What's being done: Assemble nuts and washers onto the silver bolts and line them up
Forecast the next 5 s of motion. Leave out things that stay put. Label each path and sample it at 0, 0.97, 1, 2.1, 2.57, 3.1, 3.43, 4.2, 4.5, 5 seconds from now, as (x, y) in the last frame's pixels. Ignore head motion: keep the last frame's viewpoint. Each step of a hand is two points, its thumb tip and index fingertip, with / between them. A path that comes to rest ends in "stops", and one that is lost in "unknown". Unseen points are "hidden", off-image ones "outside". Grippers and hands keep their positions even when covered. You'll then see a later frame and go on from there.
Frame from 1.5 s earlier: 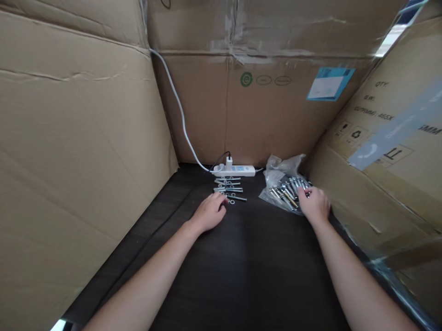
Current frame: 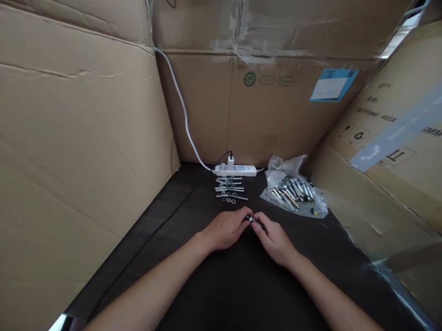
silver hex nut: (251, 220) (242, 216) (242, 216) (243, 218) hidden hidden hidden (245, 218) stops
left hand: (250, 224)/(255, 218) (242, 219)/(244, 216) (242, 219)/(245, 216) (241, 220)/(245, 218) (244, 214)/(241, 227) (245, 216)/(244, 222) (245, 217)/(246, 219) (244, 222)/(246, 219) (242, 212)/(241, 223) (243, 215)/(242, 225)
right hand: (254, 225)/(251, 226) (245, 222)/(242, 215) (245, 222)/(242, 216) (247, 223)/(245, 216) stops

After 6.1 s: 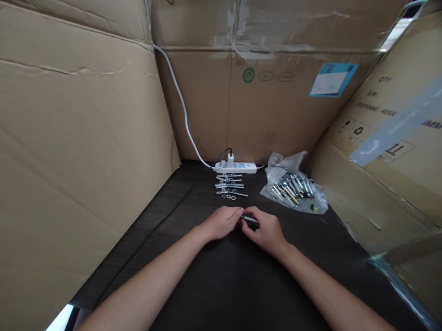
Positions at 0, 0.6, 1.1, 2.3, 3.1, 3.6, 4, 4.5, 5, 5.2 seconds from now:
silver hex nut: hidden hidden (244, 211) (242, 212) (242, 212) (239, 212) (236, 213) stops
left hand: (243, 210)/(239, 224) (242, 212)/(244, 215) (241, 211)/(244, 211) (242, 216)/(245, 213) (242, 216)/(246, 214) (240, 206)/(239, 216) stops

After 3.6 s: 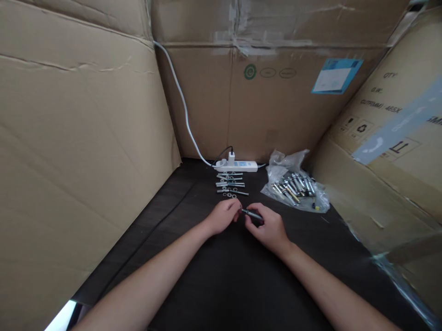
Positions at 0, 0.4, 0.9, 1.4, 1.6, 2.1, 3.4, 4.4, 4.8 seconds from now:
silver hex nut: (239, 211) (237, 211) (236, 213) (235, 215) (235, 214) hidden (231, 211) (228, 214) hidden
left hand: (240, 204)/(240, 214) (241, 206)/(242, 213) (241, 210)/(241, 213) (241, 207)/(240, 216) (240, 207)/(241, 215) (244, 210)/(242, 213) (239, 205)/(239, 208) (234, 212)/(239, 209) (233, 216)/(239, 209)

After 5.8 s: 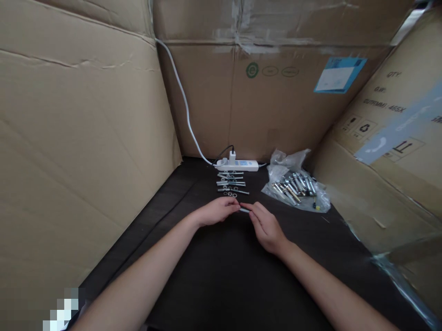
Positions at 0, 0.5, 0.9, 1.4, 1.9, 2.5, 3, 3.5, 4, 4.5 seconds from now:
silver bolt: (246, 211) (241, 204) (243, 198) (244, 197) (243, 198) hidden hidden hidden hidden (243, 197)
silver bolt sleeve: (242, 210) (222, 200) (223, 195) (224, 195) hidden hidden hidden hidden hidden hidden
left hand: (242, 207)/(239, 212) (221, 201)/(219, 200) (222, 197)/(220, 195) (223, 196)/(222, 193) (230, 205)/(238, 204) (221, 200)/(229, 201) (221, 199)/(228, 202) (222, 200)/(231, 200) (223, 200)/(229, 203) (232, 201)/(235, 207)
right hand: (251, 214)/(241, 205) (250, 208)/(243, 202) (244, 199)/(242, 197) (245, 198)/(244, 196) (245, 198)/(243, 195) (242, 207)/(232, 203) (238, 208)/(232, 199) (238, 208)/(235, 198) (239, 206)/(234, 198) outside

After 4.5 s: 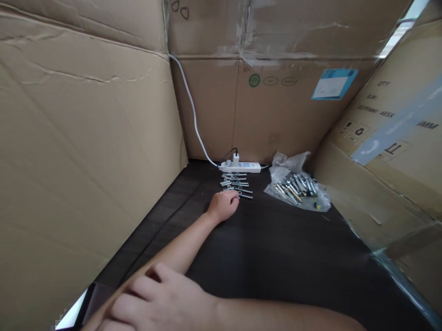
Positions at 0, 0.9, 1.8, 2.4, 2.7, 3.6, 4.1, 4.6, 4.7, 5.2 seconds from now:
silver bolt with sleeve: hidden hidden hidden (301, 184) (299, 182) (246, 211) (246, 214) (246, 218) stops
left hand: (235, 199)/(238, 205) (231, 193)/(234, 199) (230, 192)/(233, 199) (231, 193)/(233, 200) (233, 195)/(236, 199) (240, 214)/(244, 208) (241, 214)/(242, 212) (241, 208)/(236, 220) (241, 211)/(240, 215) (242, 210)/(239, 220)
right hand: outside/(109, 330) (141, 315)/(135, 322) (309, 186)/(310, 184) (297, 185)/(299, 185) (292, 182)/(294, 181) (246, 216)/(243, 211) (244, 216)/(241, 213) (243, 221)/(241, 216) stops

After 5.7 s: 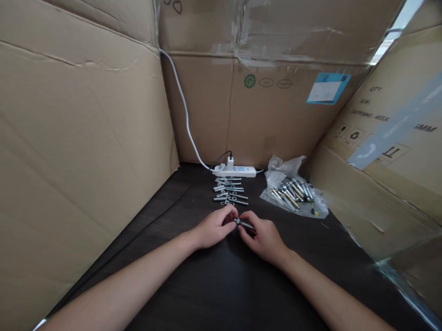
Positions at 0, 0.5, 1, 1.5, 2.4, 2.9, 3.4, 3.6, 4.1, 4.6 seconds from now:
silver hex nut: (238, 222) (237, 222) (237, 222) (236, 221) (237, 219) (237, 219) (236, 219) (237, 219) (230, 214) (230, 223)
left hand: (236, 225)/(238, 222) (235, 217)/(234, 225) (236, 229)/(234, 230) (233, 226)/(237, 224) (233, 225)/(239, 220) (232, 224)/(238, 219) (234, 225)/(239, 219) (236, 224)/(239, 222) (231, 211)/(233, 219) (236, 217)/(233, 223)

